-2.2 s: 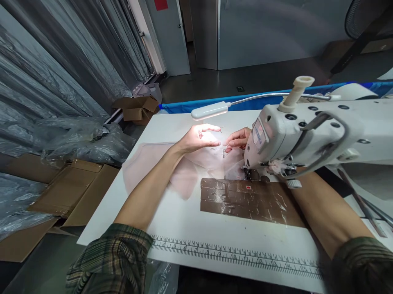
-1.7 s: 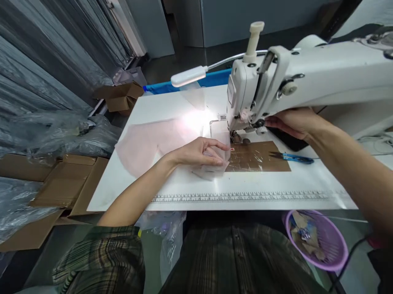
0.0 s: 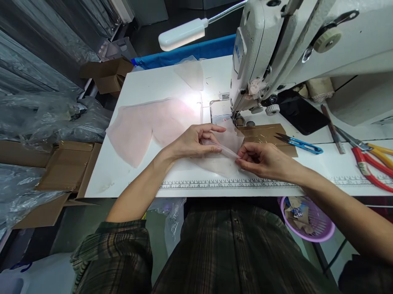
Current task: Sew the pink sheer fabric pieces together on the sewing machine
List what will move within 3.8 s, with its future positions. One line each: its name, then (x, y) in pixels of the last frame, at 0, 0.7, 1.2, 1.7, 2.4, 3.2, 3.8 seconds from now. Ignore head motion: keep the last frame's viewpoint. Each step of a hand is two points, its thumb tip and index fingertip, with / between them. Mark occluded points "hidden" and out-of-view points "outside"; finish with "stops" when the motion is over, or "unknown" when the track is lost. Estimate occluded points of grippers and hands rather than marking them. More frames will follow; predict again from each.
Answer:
blue thread snips: (301, 144) (275, 141) (227, 145) (223, 144) (227, 139) (245, 136) (245, 135)
sewn pink sheer fabric panel: (222, 147) (225, 146) (221, 136) (219, 135) (220, 137) stops
left hand: (224, 153)/(227, 133) (226, 154)/(228, 133) (225, 149)/(222, 121) (224, 148)/(221, 121) (224, 147)/(220, 120) (227, 152)/(227, 125) (223, 141)/(221, 124)
right hand: (236, 164)/(240, 165) (266, 146)/(271, 144) (229, 147)/(230, 147) (223, 147)/(230, 149) (227, 138)/(231, 145) (228, 149)/(228, 147) (230, 144)/(229, 140)

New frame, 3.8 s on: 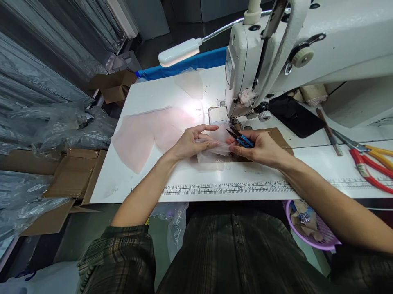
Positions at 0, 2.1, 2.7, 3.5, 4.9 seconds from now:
blue thread snips: (242, 140) hidden (283, 137) (282, 137) (232, 160)
sewn pink sheer fabric panel: (220, 144) (193, 117) (204, 128) (199, 127) (214, 140)
left hand: (221, 146)/(219, 130) (179, 92)/(184, 86) (207, 120)/(217, 115) (203, 110)/(190, 114) (206, 141)/(214, 135)

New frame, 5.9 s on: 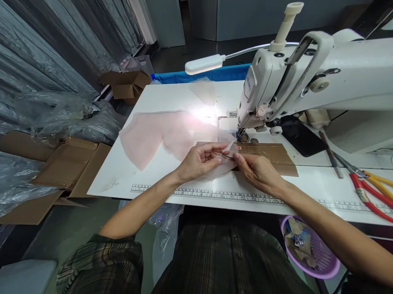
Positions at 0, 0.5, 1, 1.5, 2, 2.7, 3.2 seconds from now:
blue thread snips: (232, 158) (249, 175) (270, 197) (253, 220) (229, 193) (297, 166) (300, 163)
sewn pink sheer fabric panel: (221, 157) (220, 153) (228, 165) (231, 176) (227, 173) (225, 163) (220, 157)
single pink sheer fabric piece: hidden hidden hidden hidden hidden (121, 179) (136, 159)
left hand: (226, 163)/(229, 147) (232, 181)/(238, 176) (279, 260)/(270, 244) (234, 207)/(230, 190) (222, 203)/(224, 178) (142, 151)/(150, 137) (210, 152)/(198, 157)

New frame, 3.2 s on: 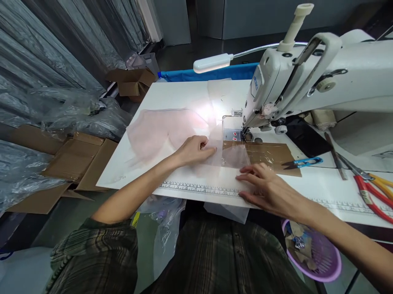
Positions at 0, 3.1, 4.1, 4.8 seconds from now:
sewn pink sheer fabric panel: (224, 155) (213, 133) (223, 120) (223, 114)
left hand: (215, 149)/(203, 153) (224, 132)/(227, 130) (239, 142)/(241, 137) (237, 135)/(242, 134)

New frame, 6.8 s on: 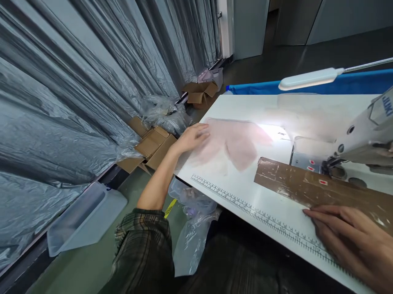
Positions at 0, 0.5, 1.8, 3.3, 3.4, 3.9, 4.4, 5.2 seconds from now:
single pink sheer fabric piece: (203, 153) (205, 155) (292, 188) (292, 192) (291, 192) (292, 191) (290, 192) (298, 183)
left hand: (211, 138)/(211, 130) (207, 147)/(205, 146) (320, 190)/(313, 187) (316, 185)/(318, 169) (315, 184)/(318, 169) (312, 186)/(319, 171) (313, 185)/(318, 172) (316, 190)/(316, 195)
right hand: (319, 233)/(307, 217) (323, 230)/(309, 217) (338, 182)/(330, 182) (325, 189)/(319, 187) (326, 189)/(320, 188) (334, 187)/(335, 187) (327, 190)/(324, 190) (368, 199)/(375, 198)

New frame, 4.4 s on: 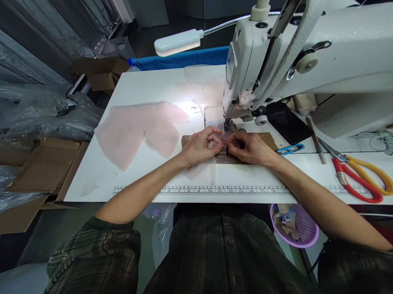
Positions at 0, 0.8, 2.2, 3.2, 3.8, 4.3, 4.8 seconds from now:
single pink sheer fabric piece: (211, 160) (213, 151) (212, 151) (220, 163) (212, 162) (210, 152) (206, 156)
left hand: (221, 148)/(222, 136) (223, 151)/(225, 155) (206, 159)/(206, 157) (225, 167)/(223, 164) (213, 146)/(208, 145) (201, 130)/(204, 127) (227, 164)/(231, 145)
right hand: (229, 148)/(228, 148) (248, 143)/(250, 142) (239, 153)/(239, 148) (238, 160)/(241, 166) (230, 157)/(234, 153) (235, 148)/(239, 152) (243, 188)/(247, 192)

